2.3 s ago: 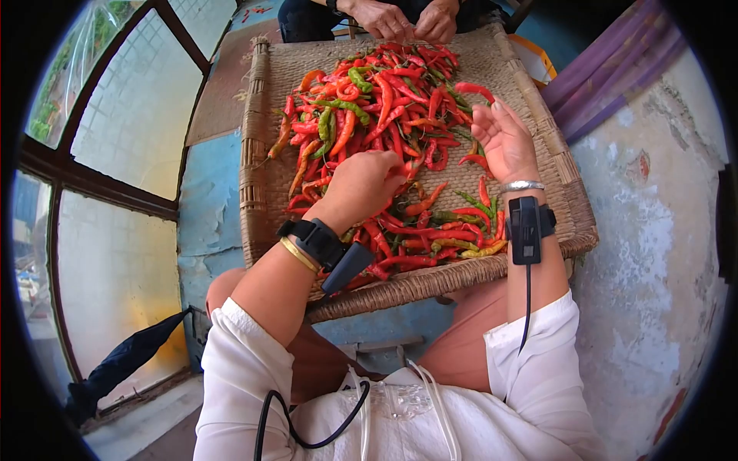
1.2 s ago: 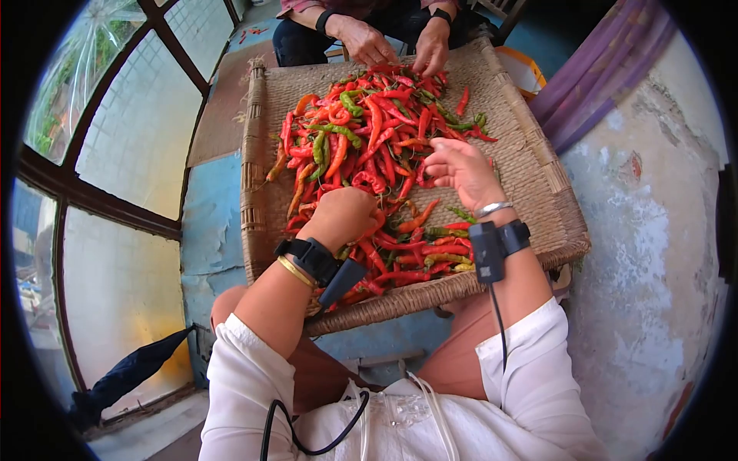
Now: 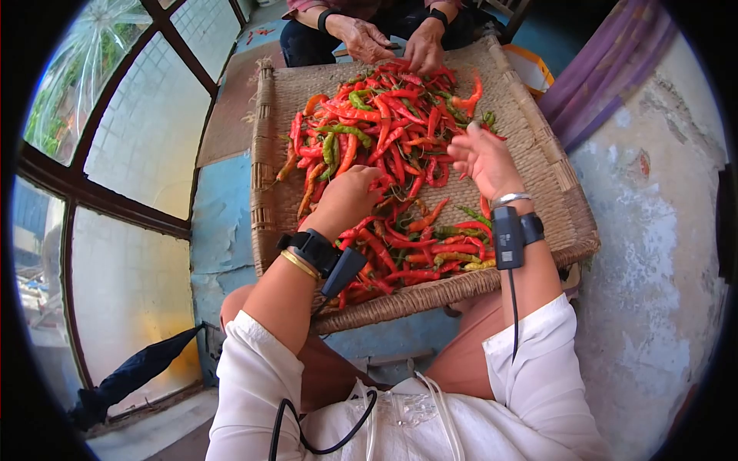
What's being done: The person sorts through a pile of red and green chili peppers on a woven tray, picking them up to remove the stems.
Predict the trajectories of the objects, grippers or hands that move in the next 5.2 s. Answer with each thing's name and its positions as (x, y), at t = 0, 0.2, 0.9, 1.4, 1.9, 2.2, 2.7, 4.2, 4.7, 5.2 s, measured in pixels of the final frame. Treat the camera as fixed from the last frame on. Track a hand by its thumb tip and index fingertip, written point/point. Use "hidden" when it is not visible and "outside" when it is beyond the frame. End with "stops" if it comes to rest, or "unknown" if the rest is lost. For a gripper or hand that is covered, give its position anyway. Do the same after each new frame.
slender red chili: hidden hidden hidden hidden (402, 181) (394, 186) (390, 186) (400, 183) (393, 201) (404, 174)
left hand: (377, 190)/(380, 175) (373, 196)/(380, 176) (382, 183)/(387, 165) (411, 195)/(413, 189) (385, 193)/(382, 186) (365, 206)/(364, 193) (353, 208)/(359, 203) (378, 203)/(375, 188) (386, 213)/(373, 204) (396, 184)/(391, 187)
right hand: (473, 123)/(461, 125) (404, 188)/(404, 173) (400, 181)/(394, 177) (413, 170)/(407, 171) (428, 195)/(430, 184) (434, 209)/(430, 198) (433, 190)/(436, 185) (443, 142)/(439, 153) (402, 213)/(405, 212) (407, 167)/(400, 170)

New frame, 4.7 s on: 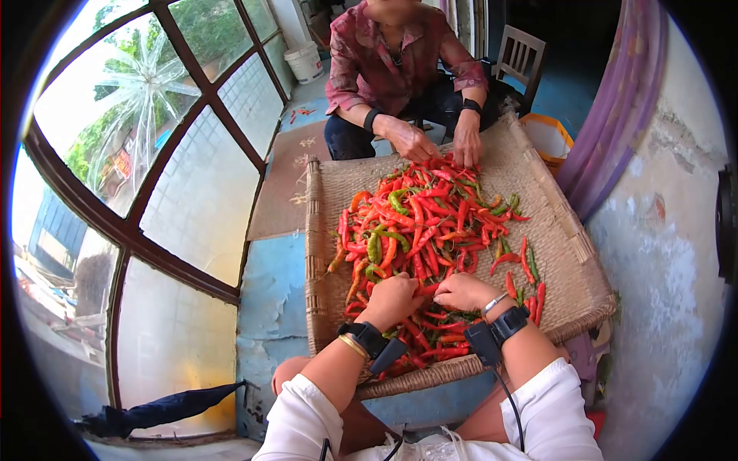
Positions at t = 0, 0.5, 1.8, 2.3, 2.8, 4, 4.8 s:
slender red chili: (428, 289) (436, 269) hidden hidden hidden hidden hidden
curved green chili: (397, 237) (397, 237) (397, 237) (397, 260) (429, 271) (422, 255) hidden
left hand: (422, 300)/(411, 292) (429, 278)/(426, 280) (385, 254)/(369, 236) (399, 274)/(388, 253) (430, 299)/(421, 295) (425, 278)/(429, 269) (406, 281)/(415, 257)
right hand: (435, 300)/(438, 298) (437, 264)/(432, 266) (475, 230)/(468, 229) (443, 255)/(438, 254) (430, 279)/(439, 286) (451, 244)/(446, 255) (464, 239)/(459, 241)

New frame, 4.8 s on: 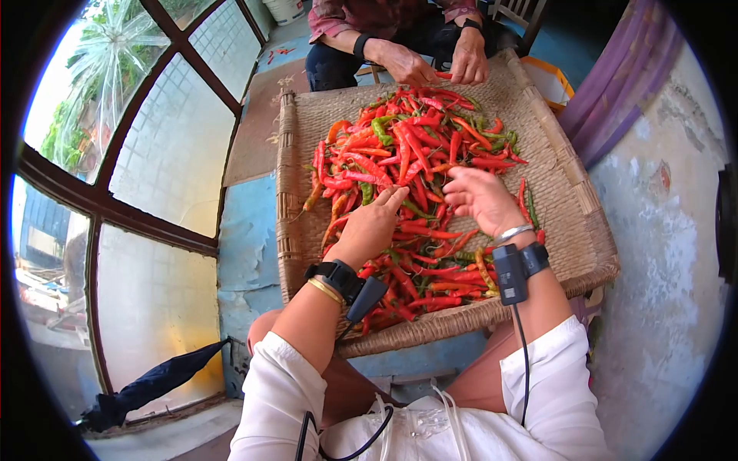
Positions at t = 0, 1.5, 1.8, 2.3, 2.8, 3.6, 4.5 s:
long orange-red chili: hidden (425, 223) (439, 221) (446, 201) (454, 149) hidden hidden
plump red chili: hidden hidden (398, 183) (417, 210) (418, 205) (477, 110) hidden
left hand: (391, 220)/(401, 192) (407, 231)/(408, 221) (406, 213)/(405, 198) (412, 225)/(399, 222) (415, 219)/(409, 229) (398, 240)/(399, 231) (418, 221)/(418, 217)
right hand: (460, 172)/(453, 175) (422, 230)/(415, 215) (428, 204)/(431, 208) (452, 174)/(449, 183) (498, 148)/(489, 151) (506, 146)/(496, 149) (421, 206)/(424, 209)

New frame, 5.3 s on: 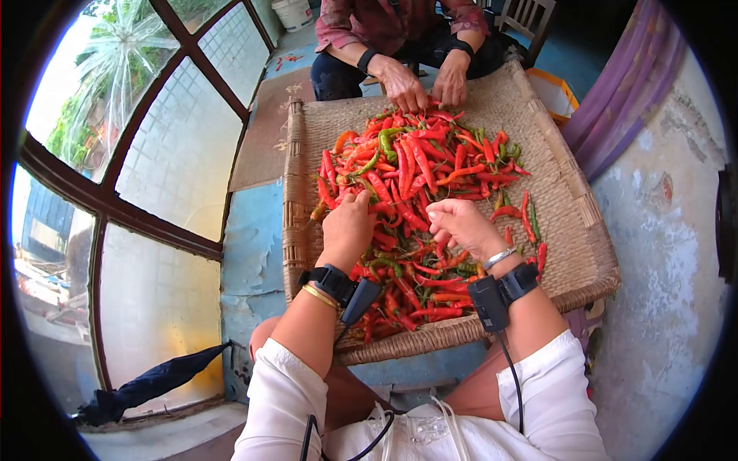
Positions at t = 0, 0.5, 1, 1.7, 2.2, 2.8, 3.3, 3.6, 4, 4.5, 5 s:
red chili with thin stem: (382, 209) (430, 222) hidden hidden hidden hidden hidden hidden hidden hidden hidden
long curved red chili: hidden hidden hidden (406, 209) (427, 179) hidden hidden hidden hidden hidden hidden
long red chili: hidden hidden hidden hidden hidden hidden hidden (432, 237) (466, 211) hidden hidden
bright red chili: hidden hidden hidden hidden hidden (412, 207) (438, 196) (444, 198) (414, 194) (428, 214) hidden
left hand: (373, 217)/(364, 196) (421, 235)/(421, 217) (383, 246)/(386, 237) (406, 243)/(408, 220) (402, 225)/(403, 208) (405, 218)/(408, 198) (427, 228)/(429, 203) (424, 227)/(424, 222) (398, 209)/(396, 210) (417, 221)/(417, 225) (398, 225)/(405, 206)
right hand: (431, 212)/(427, 213) (434, 209)/(435, 218) (465, 183)/(458, 188) (422, 236)/(425, 214) (444, 192)/(441, 198) (414, 227)/(416, 209) (431, 209)/(426, 210) (441, 206)/(439, 202) (481, 180)/(472, 171) (441, 202)/(435, 195) (484, 177)/(476, 177)

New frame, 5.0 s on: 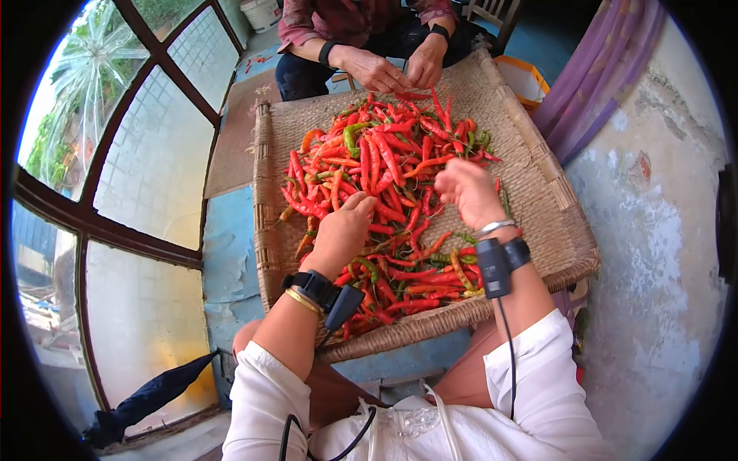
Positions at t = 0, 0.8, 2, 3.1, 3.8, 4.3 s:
tapered red chili: hidden hidden (358, 186) (436, 196) hidden hidden
left hand: (367, 220)/(372, 201) (373, 235)/(384, 213) (356, 209)/(351, 193) (376, 242)/(373, 232) (378, 229)/(372, 226) (377, 202)/(378, 197)
right hand: (450, 166)/(443, 167) (393, 233)/(397, 226) (392, 207)/(391, 205) (431, 165)/(434, 179) (390, 194)/(385, 182) (379, 244)/(375, 230)

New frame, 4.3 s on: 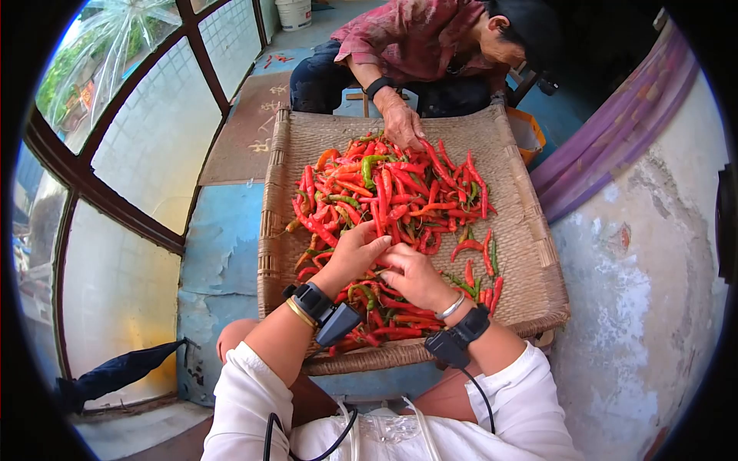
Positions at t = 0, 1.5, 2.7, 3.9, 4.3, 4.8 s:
left hand: (387, 235)/(386, 230) (371, 283)/(372, 271) (410, 276)/(410, 262) (404, 255)/(403, 248) (401, 266)/(397, 256) (402, 276)/(404, 251)
right hand: (383, 274)/(381, 260) (421, 257)/(419, 240) (421, 264)/(420, 257) (401, 268)/(400, 262) (402, 255)/(403, 263) (452, 207)/(448, 211)

